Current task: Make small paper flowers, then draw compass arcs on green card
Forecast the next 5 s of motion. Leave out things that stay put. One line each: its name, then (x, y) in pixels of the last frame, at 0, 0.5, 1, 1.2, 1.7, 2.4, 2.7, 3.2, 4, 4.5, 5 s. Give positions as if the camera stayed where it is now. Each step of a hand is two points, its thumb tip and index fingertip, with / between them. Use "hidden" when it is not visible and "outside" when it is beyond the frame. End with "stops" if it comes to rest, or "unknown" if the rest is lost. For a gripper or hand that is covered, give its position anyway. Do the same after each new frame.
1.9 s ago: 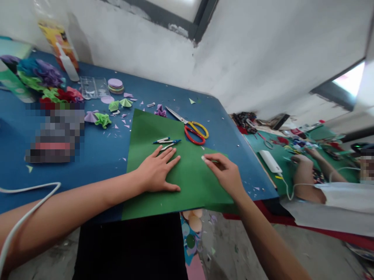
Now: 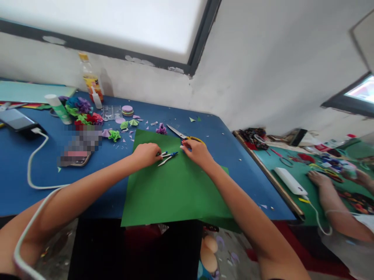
small white eraser: (182, 147) hidden hidden hidden hidden hidden (182, 156) stops
blue and silver drawing compass: (167, 156) (172, 161) (179, 162) (174, 165) (171, 166) (172, 168) (171, 169) (169, 168) (170, 168) (173, 173) (170, 177)
left hand: (162, 156)/(158, 156) (168, 162)/(166, 165) (169, 175)/(170, 173) (166, 177)/(169, 176) (162, 175)/(165, 177) (163, 177)/(164, 179) (162, 178)/(164, 180) (165, 181)/(173, 172) (165, 181)/(173, 173) (165, 184)/(171, 173) (164, 191)/(172, 172)
right hand: (181, 147)/(181, 145) (180, 163)/(176, 152) (180, 153)/(179, 145) (172, 160)/(172, 150) (170, 161)/(169, 152) (173, 161)/(169, 157) (173, 162)/(169, 161) (174, 162)/(168, 162) (175, 163)/(169, 163) (181, 172)/(175, 171) (171, 172)/(172, 172)

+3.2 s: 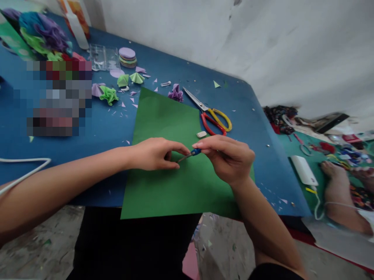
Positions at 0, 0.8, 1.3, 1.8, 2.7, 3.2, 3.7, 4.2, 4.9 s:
blue and silver drawing compass: (191, 154) (191, 155) (195, 162) (192, 168) (217, 130) (213, 130) (212, 131) (206, 140) (213, 139)
left hand: (178, 166)/(188, 155) (178, 166)/(188, 156) (177, 170)/(186, 155) (176, 177)/(186, 154) (179, 161)/(184, 156) stops
right hand: (199, 146)/(192, 148) (200, 148)/(193, 149) (208, 162)/(204, 163) (195, 162)/(198, 164) (228, 119)/(222, 117) (224, 118)/(218, 116) (224, 118)/(217, 115) (211, 130)/(211, 129) (221, 129)/(217, 128)

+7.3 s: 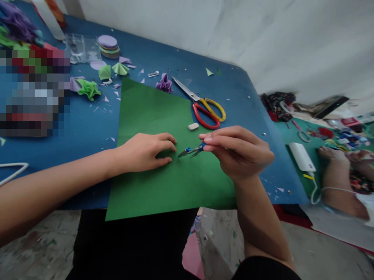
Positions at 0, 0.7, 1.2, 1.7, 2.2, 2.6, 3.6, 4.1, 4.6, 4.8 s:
small white eraser: (193, 126) (193, 126) (193, 126) (193, 126) (193, 126) (193, 126) (193, 126) (192, 125) (187, 142) (185, 149)
blue and silver drawing compass: (193, 150) (193, 151) (194, 149) (196, 159) (198, 144) (209, 162) (180, 132) (161, 129) (155, 125) (155, 125)
left hand: (169, 158)/(173, 152) (169, 158)/(172, 152) (169, 159)/(172, 152) (169, 158)/(171, 152) (169, 158)/(172, 151) (168, 158)/(172, 151) (169, 138)/(163, 141) (154, 128)/(150, 127) (171, 153)/(170, 142) (174, 166)/(175, 142)
right hand: (200, 143)/(202, 142) (200, 143)/(201, 142) (206, 140)/(207, 138) (197, 151)/(197, 144) (208, 134)/(214, 136) (212, 154)/(228, 160) (198, 124)/(195, 118) (195, 125)/(189, 120) (196, 145)/(188, 139) (190, 151)/(181, 146)

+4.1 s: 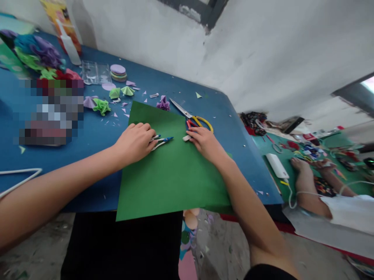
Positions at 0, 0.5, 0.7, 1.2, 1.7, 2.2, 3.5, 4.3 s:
small white eraser: (186, 138) (184, 152) (182, 158) (178, 160) (176, 158) (177, 162) (180, 171) (186, 157)
left hand: (156, 140)/(152, 139) (171, 161)/(169, 151) (173, 173)/(173, 152) (175, 180)/(177, 151) unknown
right hand: (190, 138)/(184, 134) (191, 154)/(185, 149) (186, 160)/(179, 155) (179, 166)/(175, 165) (179, 164)/(175, 163) (180, 169)/(174, 168) (186, 179)/(180, 177) (184, 160)/(180, 160)

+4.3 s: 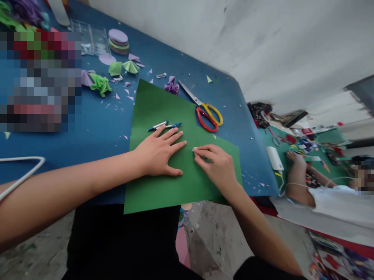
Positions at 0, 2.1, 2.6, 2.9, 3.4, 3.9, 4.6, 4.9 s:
small white eraser: (195, 149) hidden (195, 123) stops
blue and silver drawing compass: (165, 126) (165, 126) (165, 126) (165, 126) (165, 126) (167, 131) (214, 123) (214, 120)
right hand: (194, 152)/(189, 152) (198, 119)/(194, 112) (176, 201)/(171, 169) (172, 200)/(169, 169) (174, 181)/(168, 157) (223, 134)/(214, 129) (226, 113)/(222, 111) (230, 111)/(223, 109)

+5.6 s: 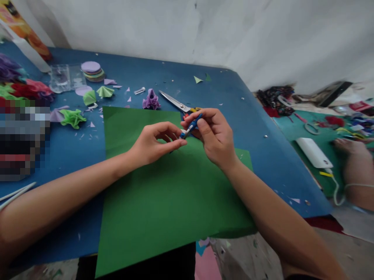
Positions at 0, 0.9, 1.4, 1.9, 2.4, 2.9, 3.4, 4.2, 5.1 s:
blue and silver drawing compass: (189, 128) (188, 131) (185, 142) (184, 153) (192, 150) (186, 148) (180, 146) (194, 166) (205, 171)
left hand: (189, 142)/(182, 136) (188, 145)/(181, 138) (189, 157)/(179, 151) (189, 163)/(178, 158) (186, 141)/(176, 153) (170, 113)/(168, 136) (172, 116)/(171, 132) (186, 177)/(182, 172) (186, 180)/(183, 170)
right hand: (200, 118)/(193, 117) (198, 122)/(192, 118) (190, 129)/(187, 127) (185, 146)/(185, 144) (193, 140)/(187, 142) (179, 165)/(172, 168) (198, 130)/(200, 130) (192, 156)/(186, 160) (208, 163)/(201, 165)

